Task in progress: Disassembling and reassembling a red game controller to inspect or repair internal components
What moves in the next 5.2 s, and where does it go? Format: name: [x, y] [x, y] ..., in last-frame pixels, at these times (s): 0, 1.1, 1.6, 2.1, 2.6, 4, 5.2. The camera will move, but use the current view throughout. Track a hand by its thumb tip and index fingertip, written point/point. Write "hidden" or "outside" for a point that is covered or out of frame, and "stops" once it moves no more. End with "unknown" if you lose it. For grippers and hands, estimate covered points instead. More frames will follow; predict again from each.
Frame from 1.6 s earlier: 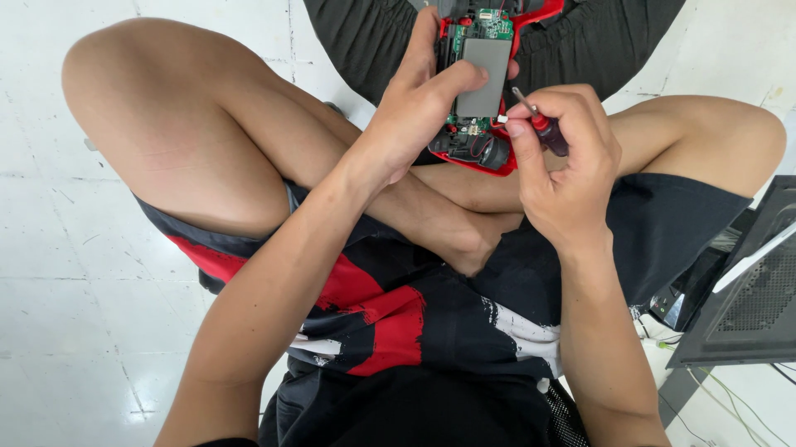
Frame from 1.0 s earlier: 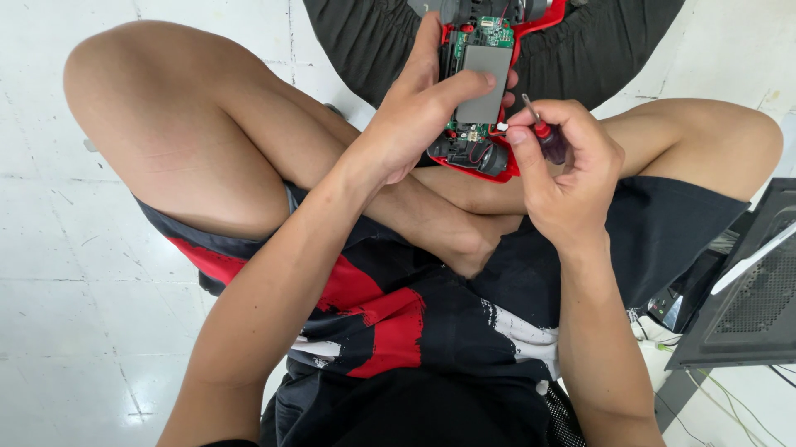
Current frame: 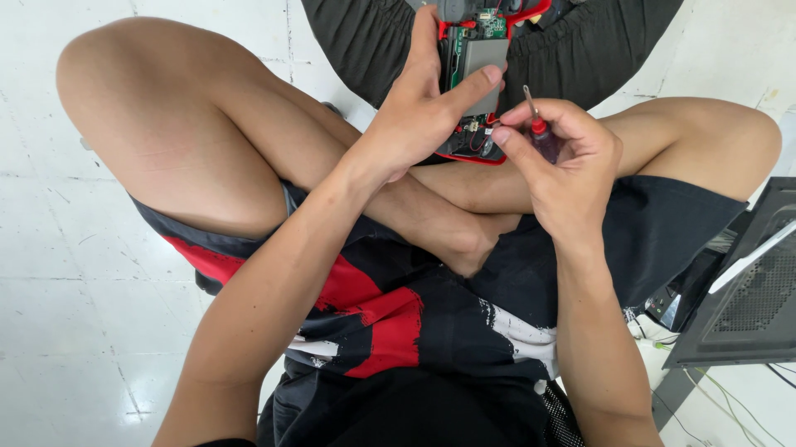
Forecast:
open red game controller with circuit board: [481, 75] [480, 68] [479, 70] [474, 73] [476, 68] [478, 68] [510, 80]
screwdriver with purple and red handle: [539, 128] [529, 132] [527, 129] [521, 134] [534, 130] [526, 116] [582, 100]
left hand: [496, 66]/[474, 29] [496, 69]/[470, 22] [494, 72]/[466, 32] [486, 75]/[466, 32] [490, 65]/[469, 20] [491, 65]/[472, 7] [524, 93]/[524, 15]
right hand: [495, 126]/[509, 122] [486, 123]/[498, 113] [484, 122]/[498, 111] [480, 127]/[488, 118] [494, 120]/[493, 119] [479, 122]/[486, 123] [543, 90]/[546, 91]

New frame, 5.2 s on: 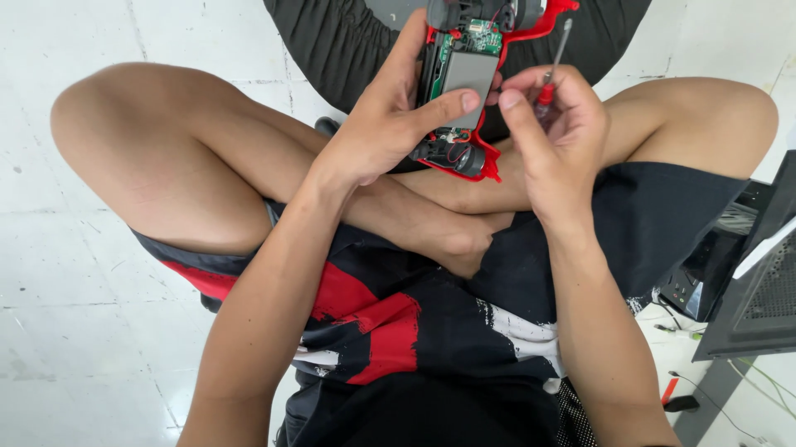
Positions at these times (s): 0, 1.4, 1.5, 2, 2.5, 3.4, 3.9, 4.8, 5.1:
open red game controller with circuit board: [466, 84] [402, 62] [404, 56] outside outside outside outside outside outside
screwdriver with purple and red handle: [546, 96] outside outside outside outside outside outside outside outside
left hand: [479, 96]/[474, 20] [404, 81]/[382, 14] [411, 74]/[362, 15] outside outside outside outside outside outside
right hand: [507, 90]/[510, 90] outside outside outside outside outside outside outside outside

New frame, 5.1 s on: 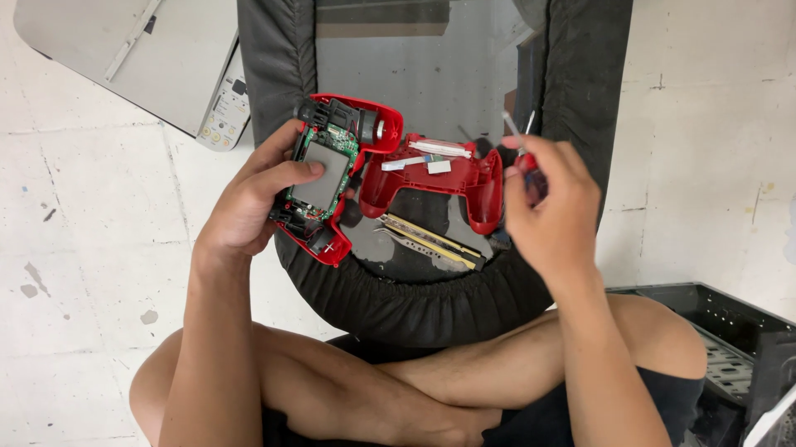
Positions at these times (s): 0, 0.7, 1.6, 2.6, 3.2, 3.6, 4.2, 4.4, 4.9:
open red game controller with circuit board: [322, 176] [325, 177] [337, 175] [341, 158] [333, 157] [337, 160] [343, 166] stops
screwdriver with purple and red handle: [526, 161] [553, 150] [540, 197] stops
red controller back shell: [433, 174] [433, 174] [435, 172] [550, 95] [538, 93] [543, 91] [527, 97] stops
left hand: [325, 173]/[333, 141] [327, 177]/[337, 142] [357, 167]/[355, 139] [340, 155]/[343, 123] [340, 155]/[337, 117] [338, 159]/[344, 120] [327, 163]/[340, 142] [330, 166]/[341, 143] [336, 173]/[344, 148]
right hand: [513, 171]/[505, 137] [553, 153]/[560, 126] [495, 189]/[505, 175] [596, 151]/[610, 132] [584, 152]/[604, 132] [587, 151]/[609, 131] [580, 155]/[598, 141] [575, 156]/[592, 144] [573, 155]/[594, 141]

